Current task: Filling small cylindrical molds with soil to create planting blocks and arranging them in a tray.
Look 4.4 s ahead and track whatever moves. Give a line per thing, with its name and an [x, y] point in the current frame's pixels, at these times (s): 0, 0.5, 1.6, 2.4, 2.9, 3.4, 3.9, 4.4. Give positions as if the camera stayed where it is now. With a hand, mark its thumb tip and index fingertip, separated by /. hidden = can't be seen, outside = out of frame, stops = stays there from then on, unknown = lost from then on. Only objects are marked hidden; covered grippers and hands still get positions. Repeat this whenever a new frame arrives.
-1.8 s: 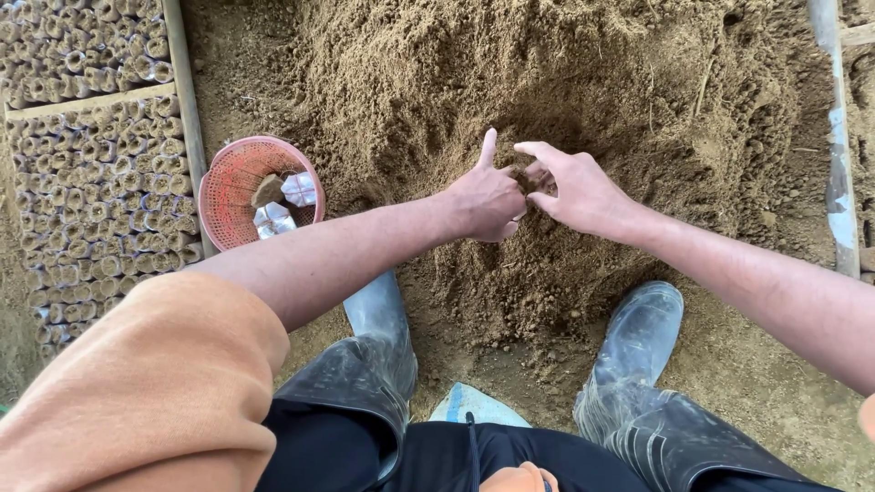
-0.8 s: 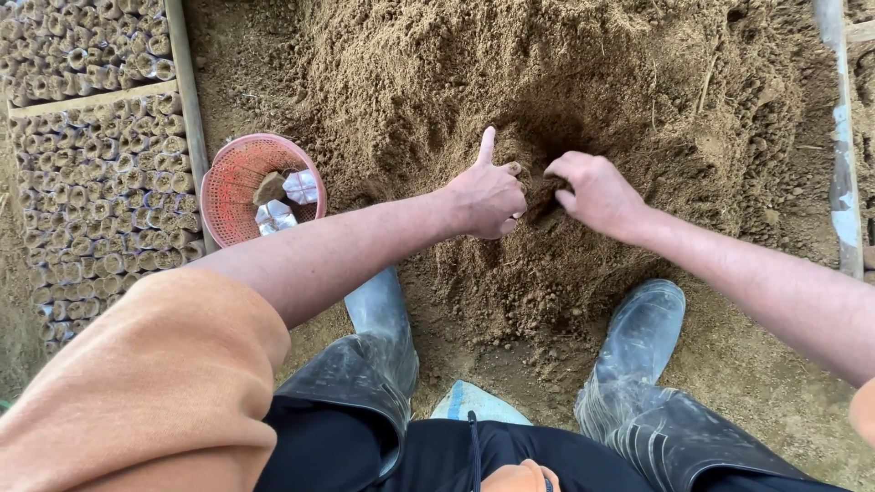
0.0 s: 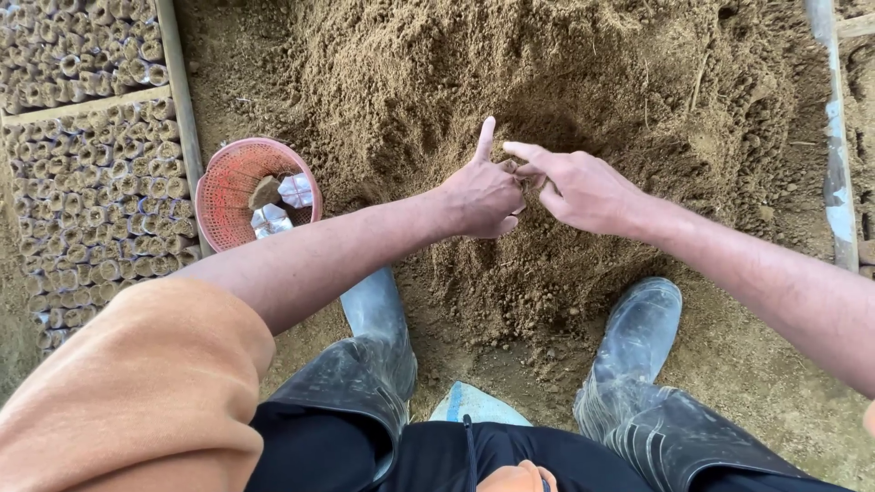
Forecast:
small cylindrical plastic soil sleeve: [511, 175] [481, 156] [509, 151] [521, 176] [506, 205] [517, 165] stops
left hand: [506, 217]/[498, 209] [474, 183]/[482, 187] [522, 204]/[506, 198] [529, 229]/[523, 215] [507, 250]/[499, 237] [525, 213]/[517, 198] [523, 215]/[512, 201] [522, 217]/[508, 210]
right hand: [546, 185]/[504, 141] [520, 281]/[475, 274] [545, 156]/[537, 164] [567, 154]/[540, 119] [569, 192]/[564, 156] [552, 171]/[533, 141] [565, 172]/[544, 165] [547, 174]/[538, 177]

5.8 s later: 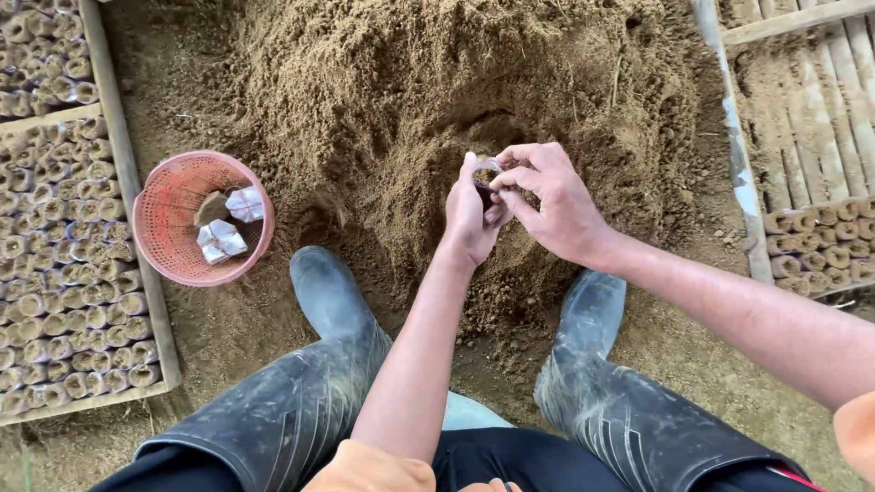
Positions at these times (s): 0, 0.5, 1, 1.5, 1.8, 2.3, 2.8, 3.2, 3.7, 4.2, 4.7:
small cylindrical plastic soil sleeve: [485, 178] [471, 191] [426, 157] [460, 179] [478, 181] [481, 180] [482, 177] [482, 179] [437, 164] [440, 170] [475, 179]
left hand: [473, 152]/[499, 166] [450, 164]/[482, 173] [407, 136]/[430, 138] [443, 160]/[467, 164] [462, 162]/[488, 171] [468, 157]/[499, 164] [468, 156]/[496, 165] [467, 154]/[495, 165] [423, 144]/[447, 147] [423, 149]/[447, 157] [448, 157]/[488, 161]
right hand: [508, 189]/[497, 188] [502, 186]/[476, 185] [515, 193]/[504, 163] [518, 155]/[513, 145] [483, 164]/[472, 154] [514, 165]/[480, 168] [518, 169]/[487, 167] [512, 176]/[472, 172] [517, 198]/[501, 167] [532, 143]/[512, 145] [506, 141]/[477, 140]

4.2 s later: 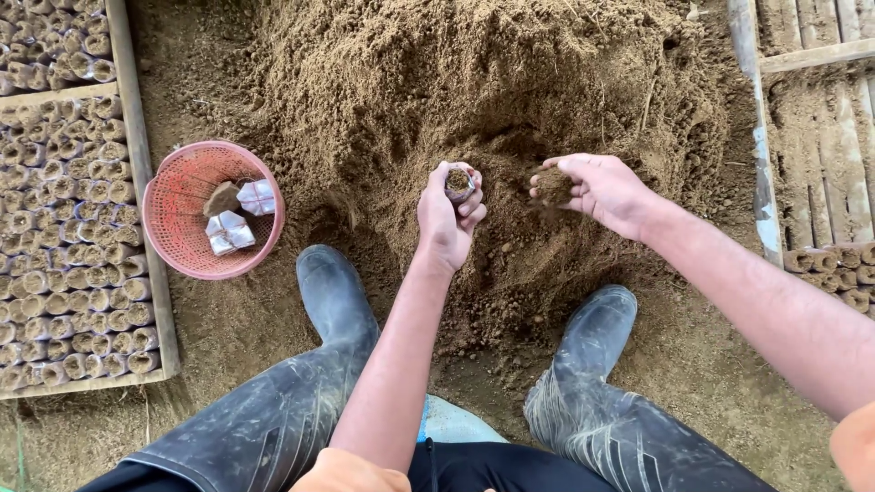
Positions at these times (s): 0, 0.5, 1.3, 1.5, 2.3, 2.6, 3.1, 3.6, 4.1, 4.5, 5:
small cylindrical plastic soil sleeve: [459, 184] [494, 196] [506, 205] [507, 209] [503, 205] [505, 203] [505, 198] [501, 198] [471, 190] [473, 187] [483, 194]
left hand: [444, 161]/[468, 171] [468, 171]/[509, 178] [500, 178]/[522, 213] [506, 185]/[514, 214] [499, 179]/[512, 207] [497, 175]/[520, 187] [496, 177]/[522, 186] [489, 168]/[517, 182] [466, 167]/[487, 178] [465, 163]/[488, 174] [468, 176]/[497, 182]
right hand: [557, 165]/[535, 164] [534, 166]/[502, 161] [526, 207]/[508, 198] [525, 213]/[516, 207] [518, 216]/[516, 210] [519, 213]/[520, 212] [517, 215]/[521, 207] [522, 210]/[497, 175] [540, 215]/[533, 175] [561, 196]/[548, 179] [587, 147]/[550, 156]

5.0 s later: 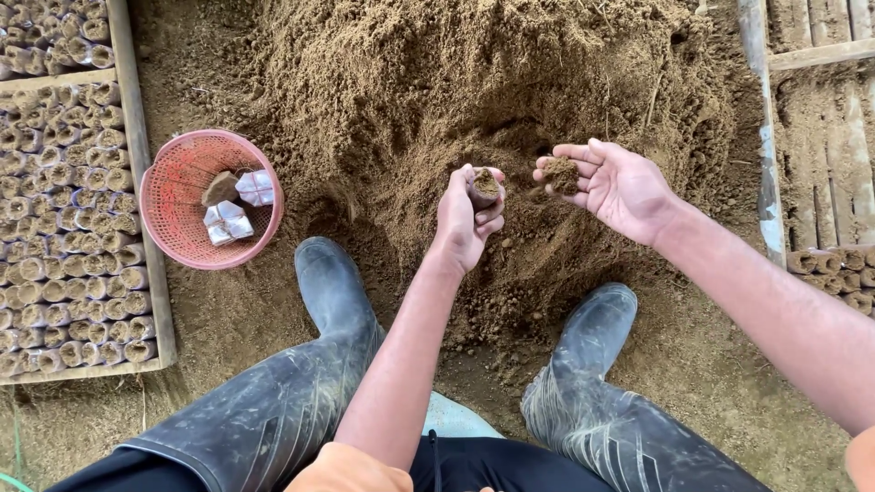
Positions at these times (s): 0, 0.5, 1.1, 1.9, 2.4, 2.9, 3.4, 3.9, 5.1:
small cylindrical plastic soil sleeve: [484, 189] [499, 191] [510, 204] [508, 202] [509, 198] [504, 198] [463, 179] [461, 182] [499, 197]
left hand: [470, 170]/[499, 177] [482, 171]/[514, 183] [504, 178]/[521, 207] [506, 179]/[515, 206] [504, 176]/[523, 200] [502, 171]/[517, 194] [457, 157]/[478, 169] [452, 161]/[477, 178] [487, 174]/[515, 188]
right hand: [591, 142]/[553, 150] [559, 156]/[526, 129] [529, 204]/[522, 199] [522, 209]/[515, 199] [525, 208]/[520, 204] [541, 201]/[498, 192] [543, 230]/[536, 196] [574, 177]/[556, 170] [540, 213]/[494, 180]

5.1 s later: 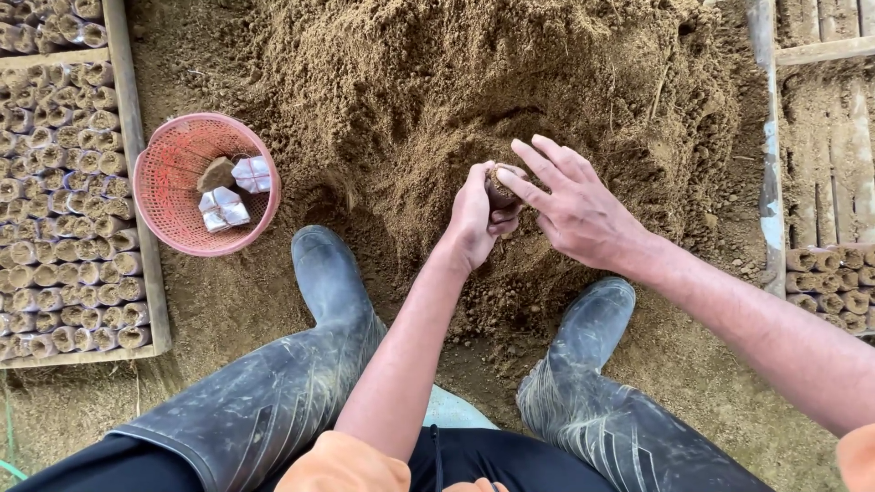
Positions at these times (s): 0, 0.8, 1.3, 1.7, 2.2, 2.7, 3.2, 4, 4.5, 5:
small cylindrical plastic soil sleeve: [502, 187] [507, 192] [513, 198] [513, 200] [508, 197] [515, 200] [514, 202] [507, 196] [507, 198] [478, 180]
left hand: [491, 164]/[518, 178] [497, 165]/[527, 190] [515, 176]/[513, 198] [517, 175]/[517, 194] [512, 172]/[517, 198] [522, 173]/[523, 204] [515, 178]/[524, 202] [506, 174]/[525, 190] [506, 171]/[524, 192] [470, 154]/[498, 176]
right hand: [542, 204]/[498, 170] [530, 199]/[508, 183] [522, 213]/[517, 203] [520, 215]/[526, 213] [519, 217]/[515, 196] [526, 209]/[528, 205] [544, 195]/[509, 177] [546, 210]/[502, 188] [540, 208]/[496, 183] [551, 223]/[535, 204]

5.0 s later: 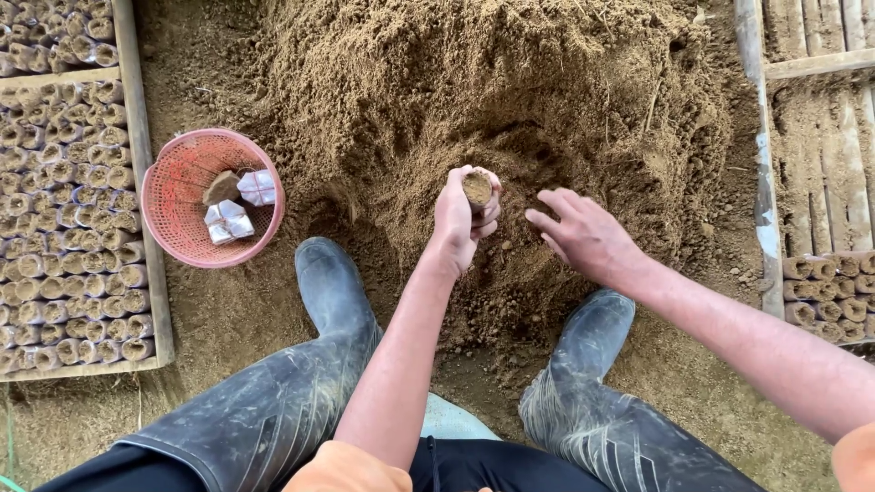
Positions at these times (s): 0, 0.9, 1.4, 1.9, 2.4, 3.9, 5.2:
small cylindrical plastic soil sleeve: [477, 191] [491, 199] [502, 200] [506, 202] [505, 203] [503, 205] [505, 210]
left hand: [468, 166]/[496, 188] [484, 179]/[509, 196] [494, 179]/[511, 199] [499, 179]/[522, 195] [498, 181]/[523, 198] [500, 181]/[519, 204] [500, 186]/[524, 206]
right hand: [550, 234]/[534, 214] [583, 157]/[551, 149] [533, 214]/[502, 172] [537, 224]/[494, 190] [537, 228]/[494, 197] [537, 230]/[489, 201] [530, 228]/[493, 201]

